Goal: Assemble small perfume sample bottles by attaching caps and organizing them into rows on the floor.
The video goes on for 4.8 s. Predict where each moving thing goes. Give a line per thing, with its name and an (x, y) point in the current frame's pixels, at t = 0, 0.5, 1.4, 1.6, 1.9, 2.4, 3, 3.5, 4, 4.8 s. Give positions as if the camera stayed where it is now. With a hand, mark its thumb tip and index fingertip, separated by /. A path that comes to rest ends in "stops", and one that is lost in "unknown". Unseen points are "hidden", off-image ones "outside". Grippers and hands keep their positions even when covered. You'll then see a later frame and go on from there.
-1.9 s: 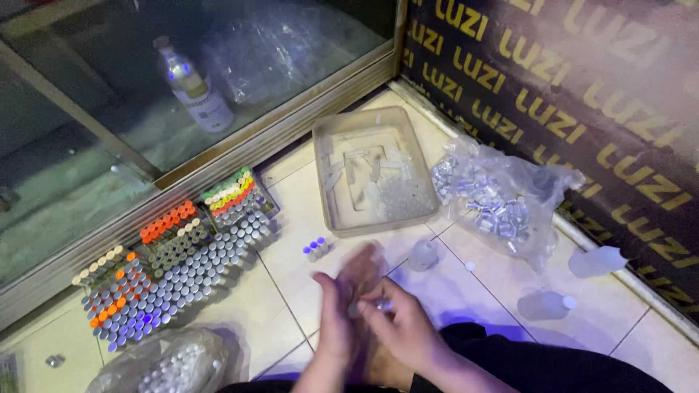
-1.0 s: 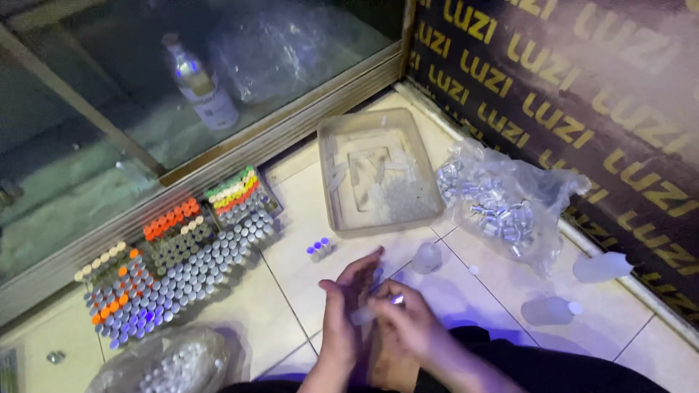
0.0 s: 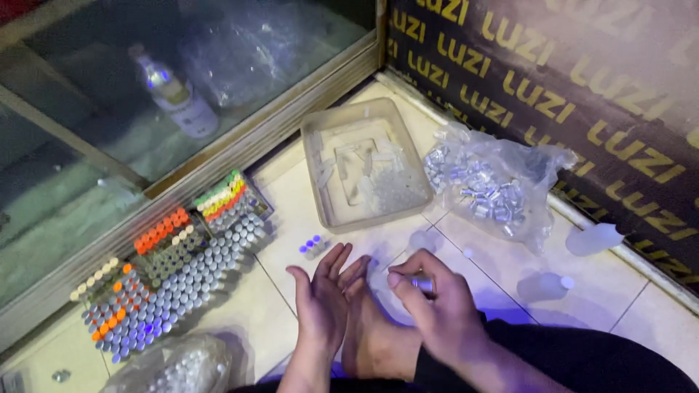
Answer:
small frosted roll-on vial: (398, 281) (377, 296) (380, 294) (369, 318) (369, 307) (359, 296) (367, 304) (360, 306) (356, 300) (367, 296)
silver vial cap: (422, 284) (413, 275) (415, 294) (393, 290) (400, 283) (388, 289) (399, 281) (392, 289) (380, 297) (402, 300)
left hand: (288, 268)/(343, 245) (300, 268)/(367, 255) (295, 265)/(352, 250) (297, 276)/(352, 247) (298, 283)/(349, 250) (307, 269)/(374, 247) (297, 266)/(364, 244) (298, 281)/(370, 250) (313, 265)/(382, 247) (291, 267)/(351, 243)
right hand: (393, 277)/(400, 287) (382, 279)/(392, 281) (389, 293)/(393, 303) (367, 304)/(367, 303) (375, 293)/(375, 301) (374, 292)/(370, 292) (371, 287)/(374, 288) (365, 289)/(368, 296) (362, 299)/(360, 295) (367, 313)/(372, 318)

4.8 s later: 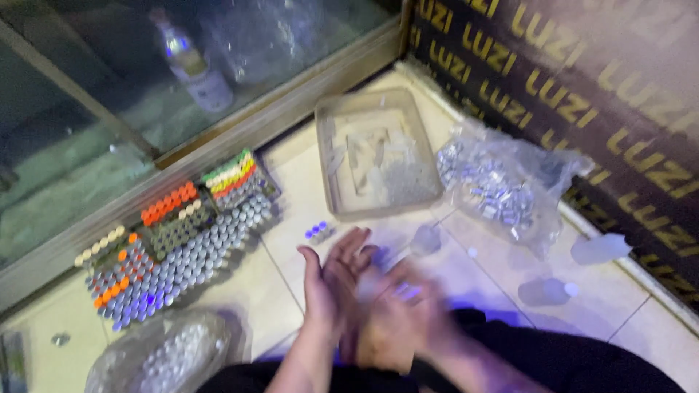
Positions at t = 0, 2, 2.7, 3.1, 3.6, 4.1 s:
small frosted roll-on vial: (371, 285) (376, 295) (362, 301) (381, 310) (366, 303) (356, 320)
silver vial cap: (406, 291) (408, 276) (387, 313) (418, 285) (401, 292) (378, 320)
left hand: (297, 250)/(358, 231) (311, 260)/(376, 246) (302, 247)/(370, 232) (298, 268)/(360, 239) (325, 267)/(374, 249) (305, 255)/(380, 237)
right hand: (370, 301)/(375, 307) (381, 276)/(385, 284) (381, 309)/(385, 307) (386, 306)/(381, 305) (372, 295)/(374, 300) (370, 314)/(369, 309)

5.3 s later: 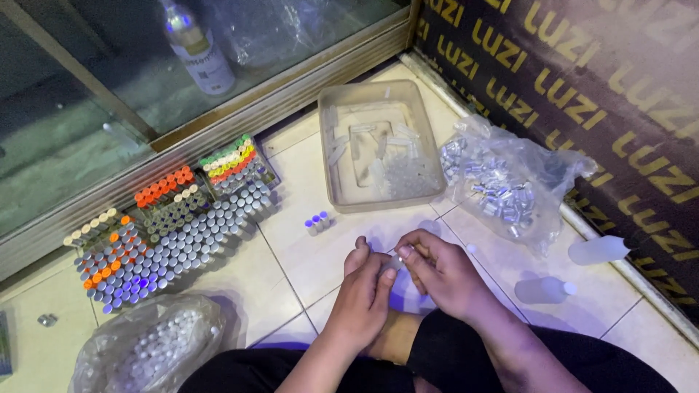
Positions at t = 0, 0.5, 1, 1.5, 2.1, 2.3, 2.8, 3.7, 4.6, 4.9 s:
small frosted roll-on vial: (391, 265) (391, 266) (397, 267) (376, 260) (367, 256) (371, 257) (361, 255) (370, 263) (367, 264) (359, 259)
silver vial cap: (403, 257) (403, 258) (437, 230) hidden hidden hidden hidden hidden hidden hidden
left hand: (391, 271)/(394, 269) (386, 267)/(395, 285) (392, 276)/(400, 289) (378, 272)/(385, 257) (372, 262)/(378, 257) (372, 259)/(382, 251) (374, 261)/(367, 257) (373, 262)/(380, 267) (384, 269)/(358, 272) (369, 252)/(360, 265)
right hand: (401, 251)/(398, 258) (410, 257)/(411, 231) (431, 244)/(425, 232) (392, 294)/(367, 247) (379, 305)/(370, 246) (391, 296)/(369, 246) (380, 314)/(368, 245) (385, 308)/(363, 242) (386, 308)/(368, 241) (361, 335)/(359, 258)

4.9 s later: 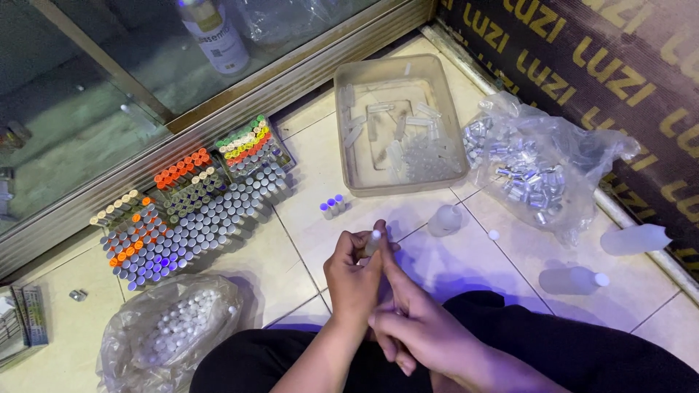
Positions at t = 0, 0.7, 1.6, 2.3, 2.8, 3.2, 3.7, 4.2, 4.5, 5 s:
small frosted roll-on vial: (372, 243) (403, 266) (401, 258) (403, 261) (402, 261) (400, 263) (394, 267) (310, 230) (304, 228) (315, 219)
silver vial cap: hidden hidden hidden (425, 252) (425, 252) (421, 253) (416, 257) (309, 222) (303, 222) (313, 213)
left hand: (384, 237)/(374, 250) (416, 268)/(407, 271) (420, 265)/(409, 251) (423, 269)/(410, 255) (422, 269)/(410, 254) (422, 270)/(412, 257) (418, 273)/(401, 260) (325, 237)/(314, 228) (317, 231)/(311, 221) (324, 224)/(318, 214)
right hand: (374, 321)/(373, 242) (414, 241)/(435, 258) (422, 253)/(427, 246) (433, 245)/(438, 255) (418, 252)/(433, 261) (414, 258)/(420, 258) (411, 263)/(412, 255) (468, 243)/(460, 231) (496, 226)/(488, 219) (478, 226)/(476, 223)

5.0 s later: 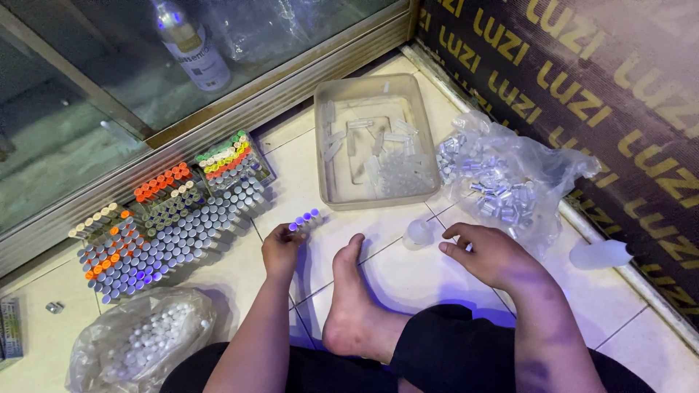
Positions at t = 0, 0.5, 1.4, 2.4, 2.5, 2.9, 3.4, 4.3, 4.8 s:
small frosted vial: hidden hidden hidden (348, 240) (345, 240) (339, 239) (344, 247) (351, 254) (350, 256)
translucent plastic squeeze bottle: (419, 234) (419, 234) (419, 234) (419, 234) (419, 234) (420, 233) (397, 231) (381, 243) (383, 244)
left hand: (303, 238)/(298, 228) (305, 248)/(292, 238) (334, 237)/(332, 237) (355, 249)/(360, 248) (352, 248)/(357, 248) (349, 245)/(350, 246) (351, 250)/(357, 251) (367, 256)/(363, 262) (368, 256)/(358, 266)
right hand: (444, 243)/(445, 240) (440, 230)/(442, 230) (361, 190)/(362, 189) (445, 224)/(457, 221) (429, 241)/(447, 221) (407, 245)/(415, 225) (381, 246)/(387, 218) (390, 256)/(373, 217) (396, 256)/(375, 218)

